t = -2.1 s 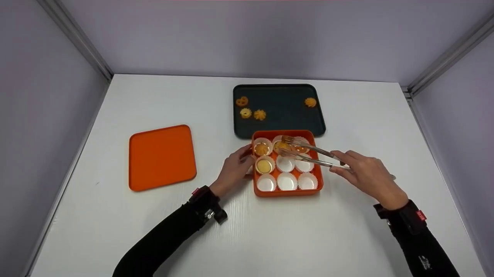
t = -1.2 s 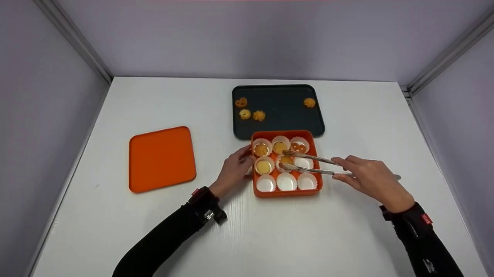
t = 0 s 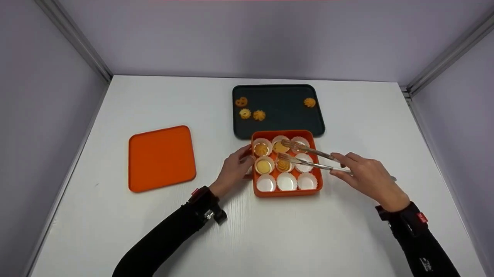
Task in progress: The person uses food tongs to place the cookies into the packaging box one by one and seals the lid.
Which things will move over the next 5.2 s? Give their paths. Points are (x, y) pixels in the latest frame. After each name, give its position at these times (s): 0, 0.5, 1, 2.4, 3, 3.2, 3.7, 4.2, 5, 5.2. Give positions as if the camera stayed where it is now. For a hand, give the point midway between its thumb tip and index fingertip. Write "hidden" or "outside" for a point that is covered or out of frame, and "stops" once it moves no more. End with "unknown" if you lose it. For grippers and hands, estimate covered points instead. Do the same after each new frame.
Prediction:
metal food tongs: (332, 163) (339, 137) (339, 124) (332, 122) (332, 122) (332, 122) (334, 123) (334, 124) (338, 130) (339, 131)
right hand: (332, 166) (344, 143) (341, 130) (334, 127) (334, 126) (334, 125) (334, 125) (335, 126) (337, 133) (338, 134)

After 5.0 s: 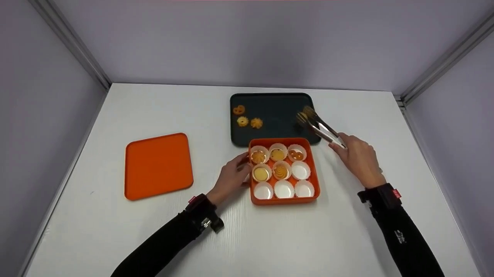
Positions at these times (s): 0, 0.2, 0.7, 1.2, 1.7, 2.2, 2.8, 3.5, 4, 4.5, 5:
metal food tongs: (334, 138) (336, 139) (342, 145) (347, 153) (352, 162) (355, 170) (357, 174) stops
round ridged cookie: (303, 116) (304, 117) (305, 122) (305, 132) (304, 145) (303, 157) (303, 164) (302, 167) stops
right hand: (333, 141) (334, 142) (340, 147) (346, 157) (351, 167) (351, 175) (352, 177) (348, 179) stops

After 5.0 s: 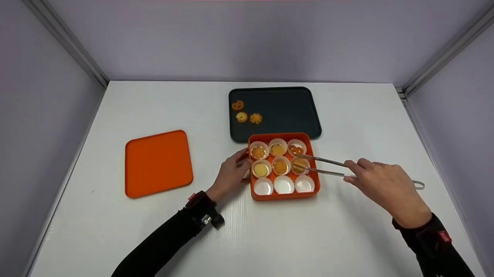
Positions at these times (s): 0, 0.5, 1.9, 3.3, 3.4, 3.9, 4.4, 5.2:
metal food tongs: (354, 172) (355, 172) (350, 171) (354, 173) (354, 172) (352, 164) (327, 145) (300, 128)
right hand: (348, 174) (348, 175) (345, 174) (349, 178) (348, 177) (345, 168) (325, 149) (297, 131)

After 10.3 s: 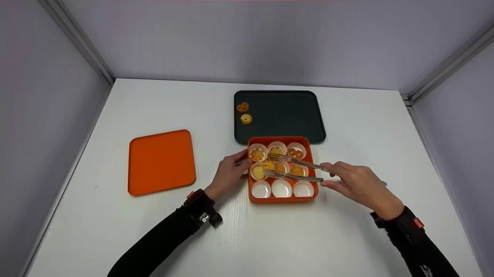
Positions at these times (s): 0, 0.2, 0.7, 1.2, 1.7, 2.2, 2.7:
metal food tongs: (322, 174) (319, 179) (314, 186) (311, 186) (311, 186) (313, 185) (310, 162)
flower-shaped cookie: (269, 165) (266, 175) (261, 186) stops
right hand: (320, 178) (317, 183) (311, 189) (309, 188) (308, 189) (310, 188) (310, 166)

